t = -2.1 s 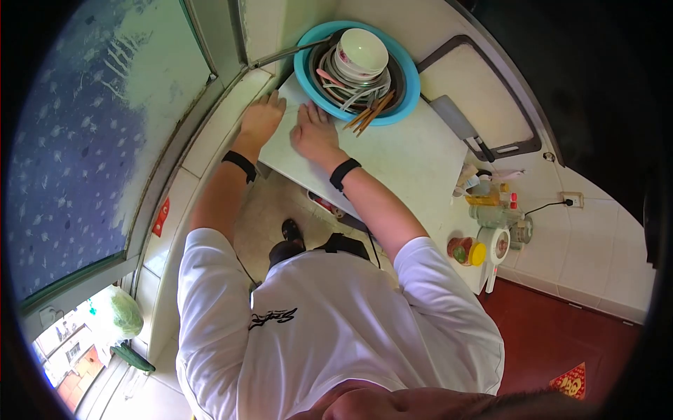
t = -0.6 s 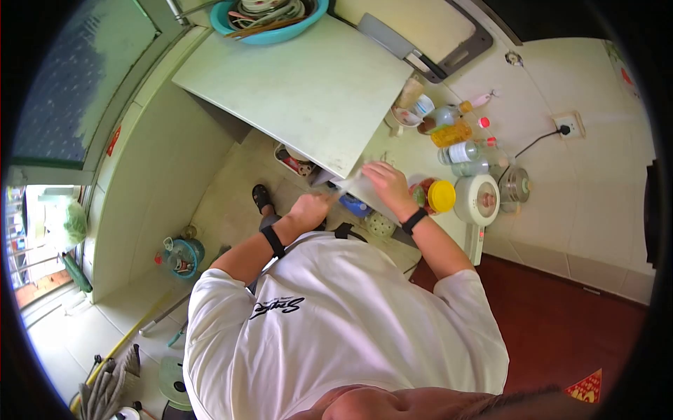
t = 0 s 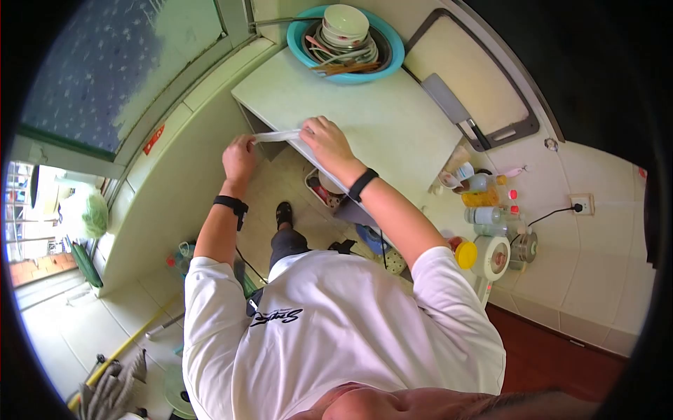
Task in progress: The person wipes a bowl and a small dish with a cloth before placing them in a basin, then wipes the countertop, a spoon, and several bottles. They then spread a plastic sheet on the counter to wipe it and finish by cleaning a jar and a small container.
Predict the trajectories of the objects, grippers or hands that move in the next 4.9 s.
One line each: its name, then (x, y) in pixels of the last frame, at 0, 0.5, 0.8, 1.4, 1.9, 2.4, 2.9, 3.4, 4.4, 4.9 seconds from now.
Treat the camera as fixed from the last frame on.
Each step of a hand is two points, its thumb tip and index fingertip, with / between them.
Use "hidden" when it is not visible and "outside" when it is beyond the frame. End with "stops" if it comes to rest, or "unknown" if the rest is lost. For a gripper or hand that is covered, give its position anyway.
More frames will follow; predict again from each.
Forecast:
white wiping cloth: (277, 135) (283, 126) (334, 162) (390, 228) (398, 179) (382, 201) stops
gold-capped bottle with green label: (478, 183) (478, 183) (478, 183) (478, 183) (478, 183) (478, 183) (495, 186) (485, 153) (422, 82) (419, 64)
left hand: (249, 142)/(252, 139) (285, 142)/(286, 145) (328, 184)/(331, 184) (362, 228)/(365, 223) (400, 207)/(409, 194) (372, 201)/(379, 202) (399, 185)/(407, 183) (435, 174)/(442, 134) (388, 118)/(395, 94) (366, 133)/(376, 122)
right hand: (308, 140)/(303, 137) (297, 118)/(290, 113) (354, 162)/(345, 158) (426, 236)/(423, 229) (430, 206)/(433, 196) (500, 183)/(511, 177) (509, 180)/(515, 182) (504, 129)/(512, 135) (404, 94)/(421, 90) (405, 83)/(424, 80)

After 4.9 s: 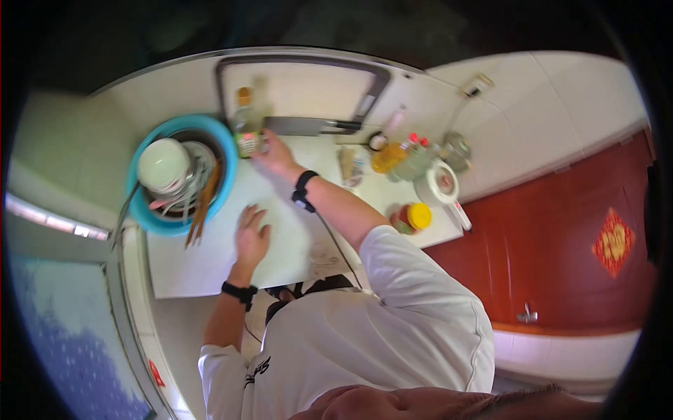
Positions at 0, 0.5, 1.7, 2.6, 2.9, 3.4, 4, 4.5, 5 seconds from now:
dark sauce bottle with red cap: (419, 146) (419, 146) (417, 139) (316, 152) (280, 135) (277, 133) stops
clear bottle with white-green label: (409, 168) (409, 168) (409, 168) hidden hidden hidden (417, 166) (441, 172) (352, 149)
left hand: (266, 228)/(264, 212) (268, 228)/(269, 213) (266, 264)/(257, 248) (266, 256)/(255, 242) stops
right hand: (251, 153)/(262, 130) (451, 135)/(457, 131) (428, 131)/(429, 126) (341, 134)/(334, 125) (294, 120)/(287, 117) (294, 117)/(283, 100) (427, 151)/(432, 149) (451, 141)/(456, 144) (365, 104)/(374, 107)

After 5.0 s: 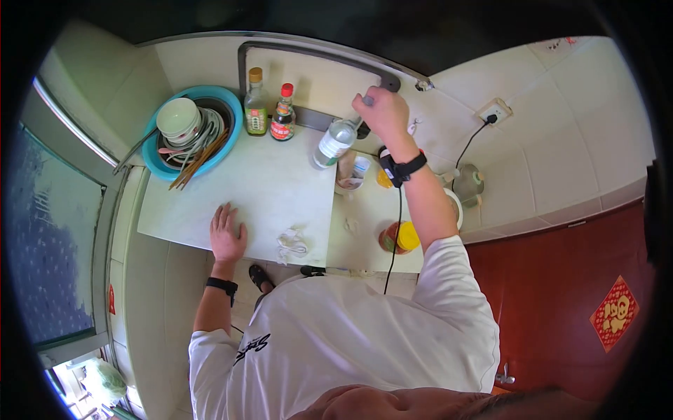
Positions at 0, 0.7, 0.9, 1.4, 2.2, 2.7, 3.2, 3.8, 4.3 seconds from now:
clear bottle with white-green label: (339, 139) (314, 116) (316, 114) (309, 110) stops
clear bottle with white-green label: (428, 189) (428, 189) (428, 189) (428, 189) (436, 184) (342, 130) (335, 121) stops
yellow oil bottle with red cap: (385, 177) (385, 177) (385, 177) (385, 177) (385, 177) (385, 177) (385, 177) (399, 171) (408, 169)
right hand: (358, 97)/(368, 104) (313, 108)/(335, 103) (304, 138)/(322, 125) (397, 142)/(416, 134) (452, 157)/(458, 161) (353, 98)/(363, 104) (336, 90)/(351, 93) (411, 154)/(417, 155) (422, 148)/(425, 145)

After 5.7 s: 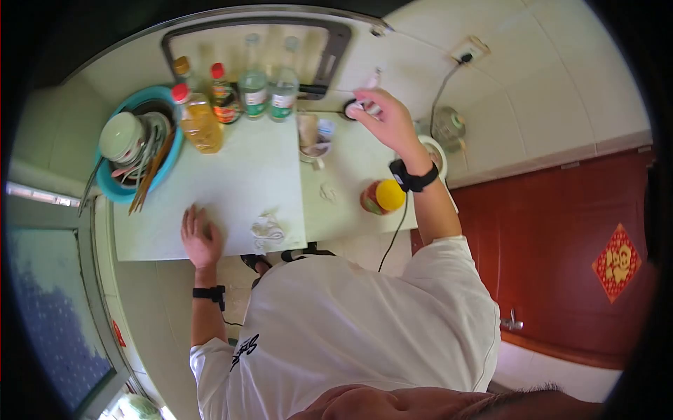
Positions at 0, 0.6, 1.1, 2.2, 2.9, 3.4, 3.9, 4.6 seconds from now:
jar with yellow lid: (384, 196) (381, 190) (274, 143) (234, 123) stops
white mug holding packets: (317, 140) (317, 140) hidden (315, 142) (320, 144) (336, 143) (290, 134) (286, 133)
small beige seasoning container: (307, 129) (307, 129) (307, 129) (307, 129) (309, 129) (266, 168) (221, 196) hidden
left hand: (209, 225)/(204, 211) (217, 178)/(195, 158) (220, 138)/(191, 137) (215, 181)/(192, 165) (310, 142)/(307, 116) (256, 174)/(244, 166) (208, 190)/(205, 188) (246, 151)/(240, 124)
right hand: (350, 116)/(355, 96) (386, 196)/(392, 171) (284, 162)/(258, 130) (320, 155)/(322, 158) (320, 158)/(318, 168) (348, 161)/(343, 171) (301, 153)/(298, 167) (300, 152)/(314, 131)

